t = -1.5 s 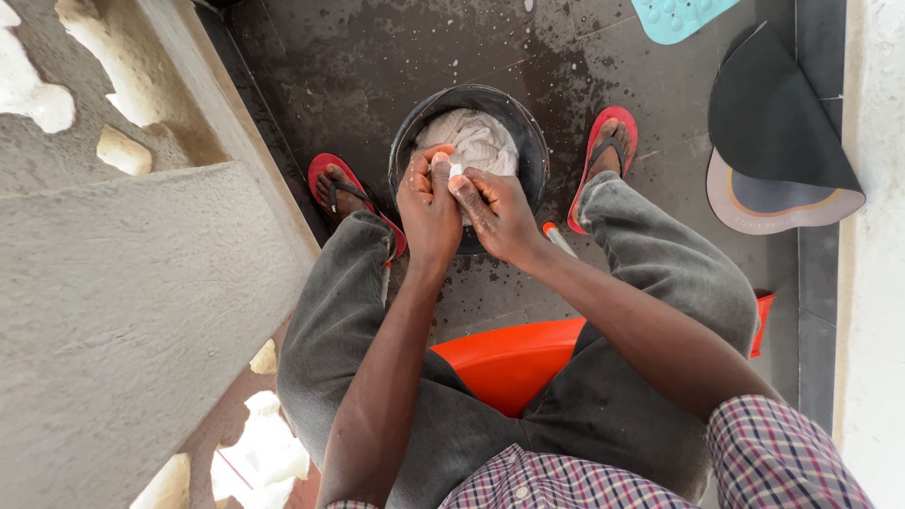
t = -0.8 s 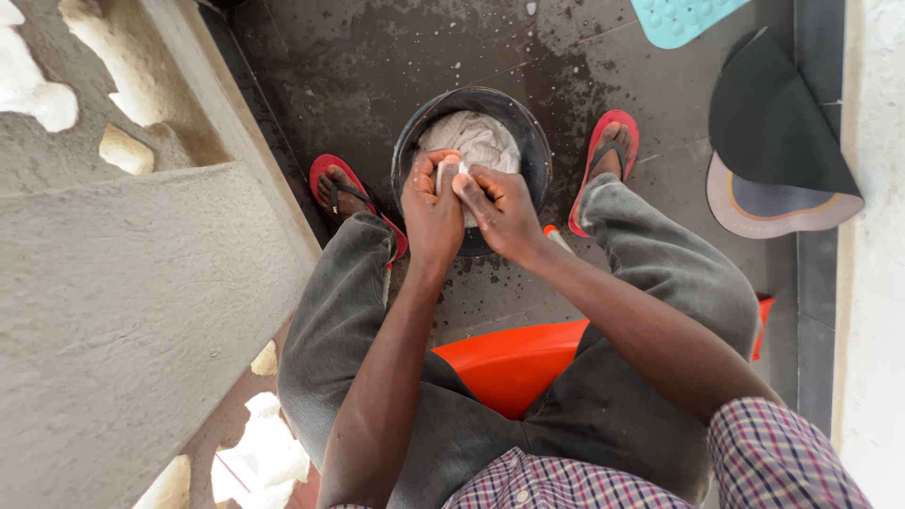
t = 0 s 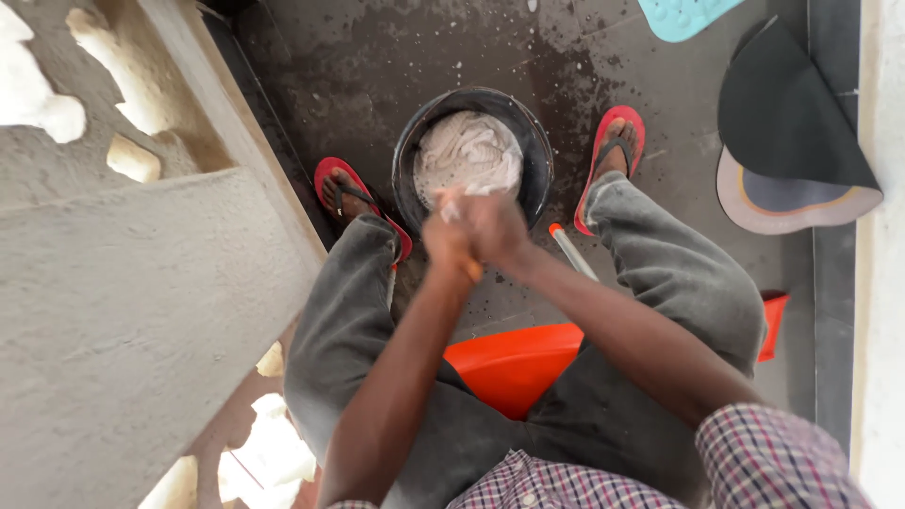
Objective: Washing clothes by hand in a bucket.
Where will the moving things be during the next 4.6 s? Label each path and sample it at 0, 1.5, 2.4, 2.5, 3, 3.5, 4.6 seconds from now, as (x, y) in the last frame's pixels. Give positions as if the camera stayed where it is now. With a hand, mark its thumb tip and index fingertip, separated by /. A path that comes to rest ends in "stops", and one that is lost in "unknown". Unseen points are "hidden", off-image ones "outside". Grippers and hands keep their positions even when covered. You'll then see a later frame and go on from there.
small white sock: (451, 211) (463, 194) (473, 200) (469, 193) (475, 195) (478, 184) (460, 196)
left hand: (456, 198)/(463, 193) (455, 162)/(463, 169) (459, 171)/(468, 211) (447, 166)/(472, 200) (462, 169)/(487, 187) (461, 170)/(480, 166) (445, 162)/(460, 177)
right hand: (441, 209)/(447, 206) (471, 155)/(468, 170) (475, 160)/(474, 187) (460, 174)/(466, 187) (480, 154)/(481, 182) (458, 168)/(467, 175) (460, 160)/(471, 183)

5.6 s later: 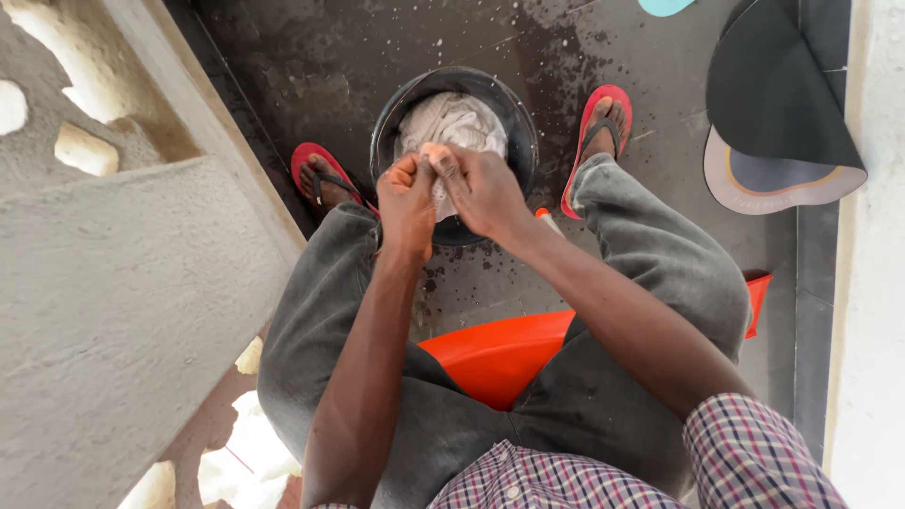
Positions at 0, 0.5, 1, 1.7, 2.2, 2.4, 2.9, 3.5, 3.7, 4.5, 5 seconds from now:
small white sock: (441, 192) (425, 208) (467, 210) (463, 178) (468, 213) (461, 191) (463, 178) (445, 180) (443, 188) (448, 200) (457, 197)
left hand: (427, 151)/(446, 159) (401, 149)/(420, 194) (445, 176)/(468, 183) (455, 160)/(466, 182) (456, 173)/(475, 190) (433, 167)/(453, 185) (450, 155)/(467, 169) (423, 149)/(439, 165) (431, 156)/(445, 164) (424, 159)/(446, 187) (438, 156)/(467, 161)
right hand: (434, 152)/(442, 173) (399, 230)/(440, 226) (454, 148)/(460, 183) (464, 139)/(457, 142) (464, 148)/(473, 177) (433, 172)/(443, 195) (461, 134)/(458, 136) (437, 154)/(436, 152) (452, 147)/(453, 171) (433, 184)/(454, 206) (451, 150)/(453, 172)

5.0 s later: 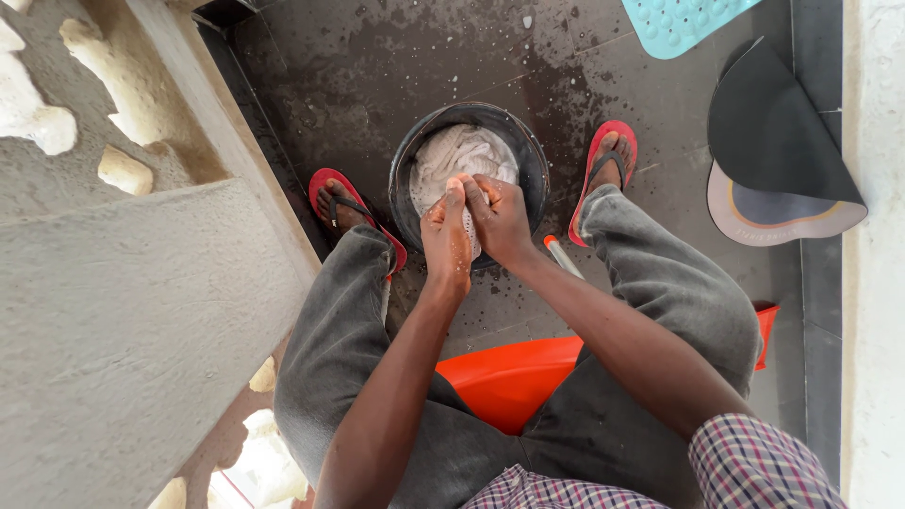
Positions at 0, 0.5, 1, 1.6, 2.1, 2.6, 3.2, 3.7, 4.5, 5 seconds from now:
small white sock: (468, 223) (464, 221) (464, 210) (466, 191) (462, 189) (456, 194) (471, 211) (448, 226) (474, 223) (476, 209)
left hand: (452, 184)/(479, 190) (443, 183)/(470, 197) (443, 184)/(460, 191) (447, 185)/(459, 179) (449, 183)/(458, 181) (452, 181)/(453, 188) (465, 186)/(467, 186) (427, 175)/(441, 211) (461, 183)/(475, 216) (474, 188)/(487, 203)
right hand: (464, 179)/(465, 200) (463, 181)/(463, 203) (461, 182)/(470, 206) (459, 182)/(466, 175) (457, 185)/(465, 182) (453, 191)/(462, 183) (462, 223)/(458, 212) (435, 256)/(464, 252) (473, 176)/(476, 208) (489, 158)/(496, 196)

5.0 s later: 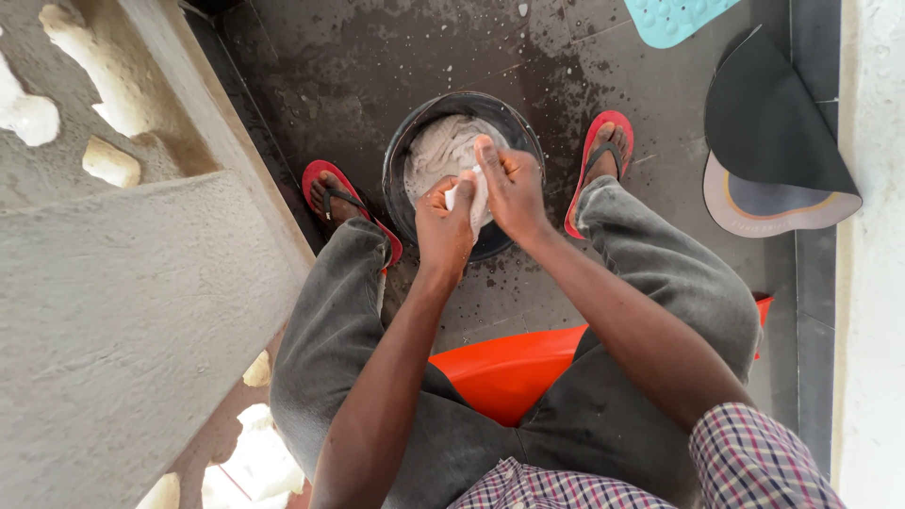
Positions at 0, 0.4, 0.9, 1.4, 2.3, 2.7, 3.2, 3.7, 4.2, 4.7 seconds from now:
small white sock: (472, 198) (471, 224) (480, 219) (471, 203) (447, 197) (489, 198) (456, 192) (449, 190) stops
left hand: (470, 176)/(483, 191) (462, 179)/(475, 211) (466, 184)/(481, 209) (493, 186)/(480, 203) (428, 169)/(443, 209) (483, 183)/(499, 192) (452, 166)/(468, 177) (436, 163)/(454, 169) stops
right hand: (485, 145)/(492, 184) (466, 173)/(465, 196) (473, 158)/(487, 186) (477, 152)/(494, 190) (445, 205)/(467, 229) (504, 137)/(514, 181) (472, 167)/(480, 202) (455, 181)/(454, 204) (451, 181)/(449, 202) (450, 182)/(444, 202)

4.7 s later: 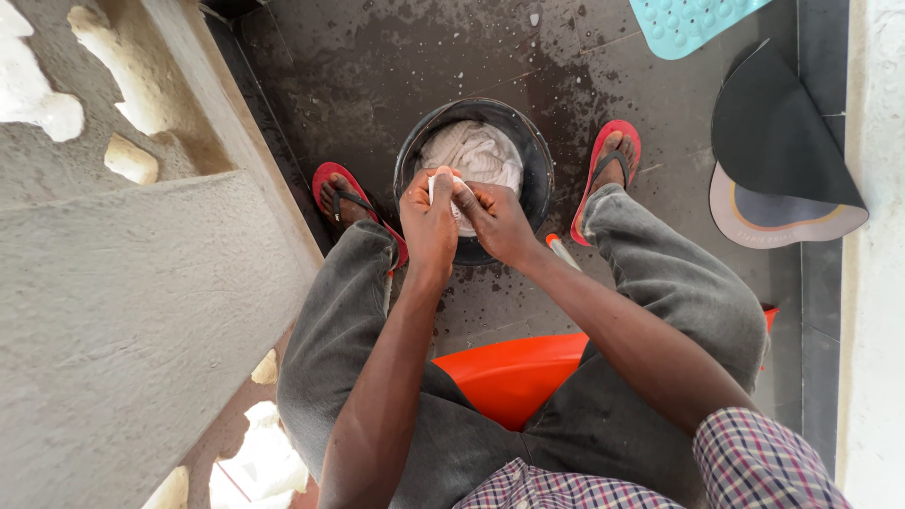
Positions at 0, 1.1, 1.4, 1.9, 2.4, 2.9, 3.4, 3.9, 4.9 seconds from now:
small white sock: (455, 201) (456, 206) (473, 223) (485, 205) (432, 206) (473, 183) (451, 188) (464, 204) (499, 171)
left hand: (442, 171)/(459, 178) (441, 174)/(457, 187) (456, 185)/(479, 205) (477, 186)/(489, 219) (395, 153)/(405, 176) (468, 176)/(461, 173) (431, 158)/(449, 179) (436, 169)/(459, 201) (488, 183)/(496, 193)
right hand: (457, 188)/(451, 208) (456, 193)/(456, 213) (462, 185)/(472, 209) (485, 152)/(503, 188) (444, 203)/(456, 209) (481, 162)/(480, 170) (464, 187)/(454, 196) (459, 180)/(463, 191) (512, 136)/(513, 143)

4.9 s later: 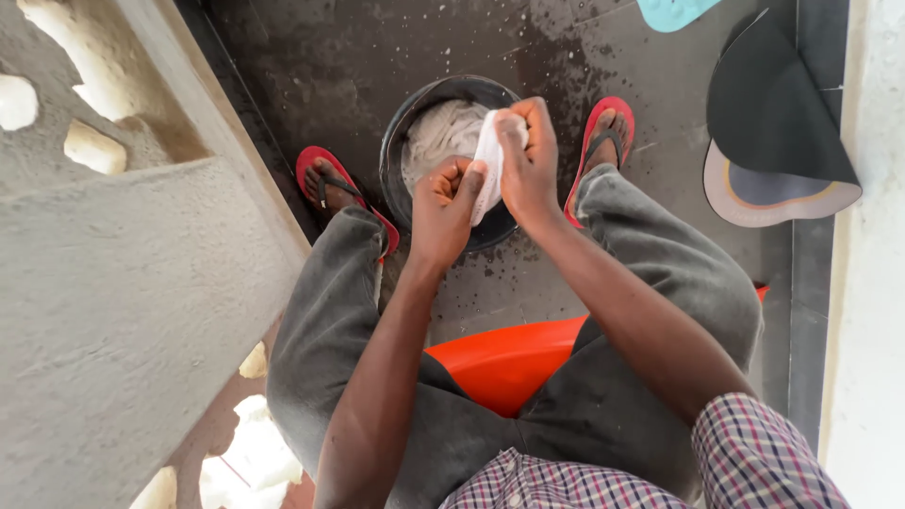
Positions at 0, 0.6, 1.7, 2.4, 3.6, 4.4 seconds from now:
small white sock: (489, 158) (488, 172) (473, 163) (437, 199) (491, 161) (494, 160)
left hand: (479, 171)/(487, 182) (481, 170)/(486, 184) (461, 177)/(470, 172) (409, 168)/(429, 199) (474, 178)/(477, 187) (492, 197)/(475, 207)
right hand: (503, 121)/(503, 128) (508, 112)/(502, 147) (460, 148)/(465, 144) (421, 226)/(434, 230) (495, 123)/(496, 137) (498, 124)/(500, 141)

